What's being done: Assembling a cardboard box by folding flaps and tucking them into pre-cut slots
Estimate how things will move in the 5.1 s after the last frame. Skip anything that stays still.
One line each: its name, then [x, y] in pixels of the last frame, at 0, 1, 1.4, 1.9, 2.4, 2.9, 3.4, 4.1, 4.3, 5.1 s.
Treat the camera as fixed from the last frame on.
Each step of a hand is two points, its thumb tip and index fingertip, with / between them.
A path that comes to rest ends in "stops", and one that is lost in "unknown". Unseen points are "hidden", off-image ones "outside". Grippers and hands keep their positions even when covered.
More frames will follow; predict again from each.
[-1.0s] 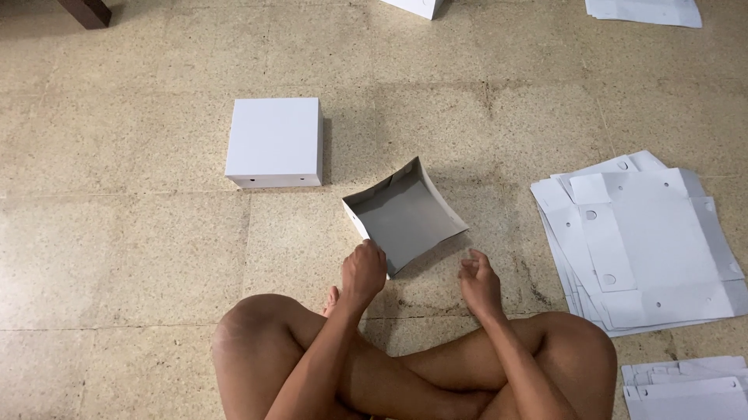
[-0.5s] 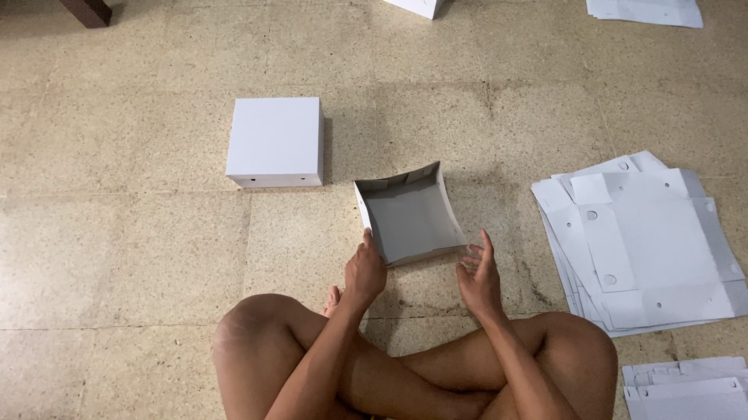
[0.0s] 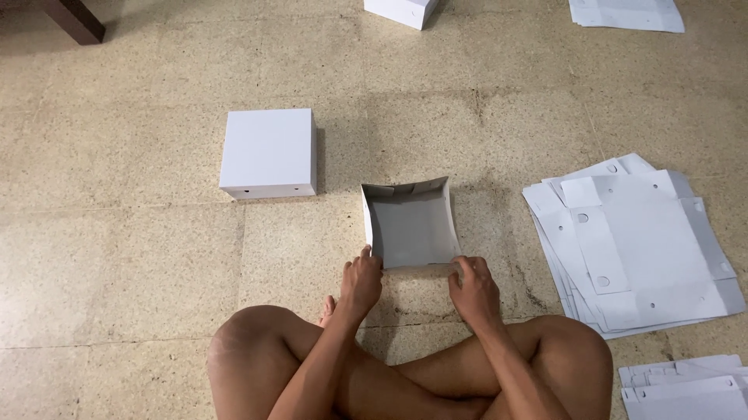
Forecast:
open white cardboard box with gray interior: [410, 226] [412, 238] [414, 247] [414, 251] [413, 250] [412, 241] stops
left hand: [379, 277]/[377, 273] [378, 272]/[369, 242] [380, 279]/[376, 276] [362, 289]/[369, 276] [355, 286]/[370, 274] [363, 281]/[368, 269] [376, 284]/[380, 263] [371, 280]/[367, 265] [372, 281]/[365, 265] [387, 283]/[368, 258]
right hand: [456, 272]/[454, 262] [447, 280]/[463, 245] [439, 298]/[448, 289] [448, 308]/[451, 283] [453, 308]/[461, 280] [434, 285]/[439, 279] [444, 299]/[451, 264] [444, 289]/[454, 270] [443, 288]/[455, 271] [438, 286]/[460, 257]

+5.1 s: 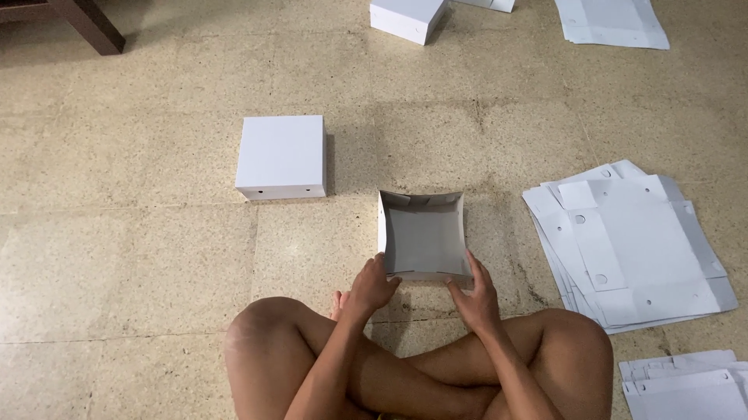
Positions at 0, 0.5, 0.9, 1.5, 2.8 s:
open white cardboard box with gray interior: [423, 239] [418, 233] [414, 232] [392, 191] [370, 155]
left hand: [398, 280]/[379, 257] [401, 268]/[383, 237] [401, 265]/[379, 232] [384, 247]/[351, 225] [374, 258]/[378, 224]
right hand: [448, 280]/[468, 253] [449, 278]/[444, 263] [442, 280]/[440, 264] [417, 234]/[424, 226] [512, 317]/[522, 324]

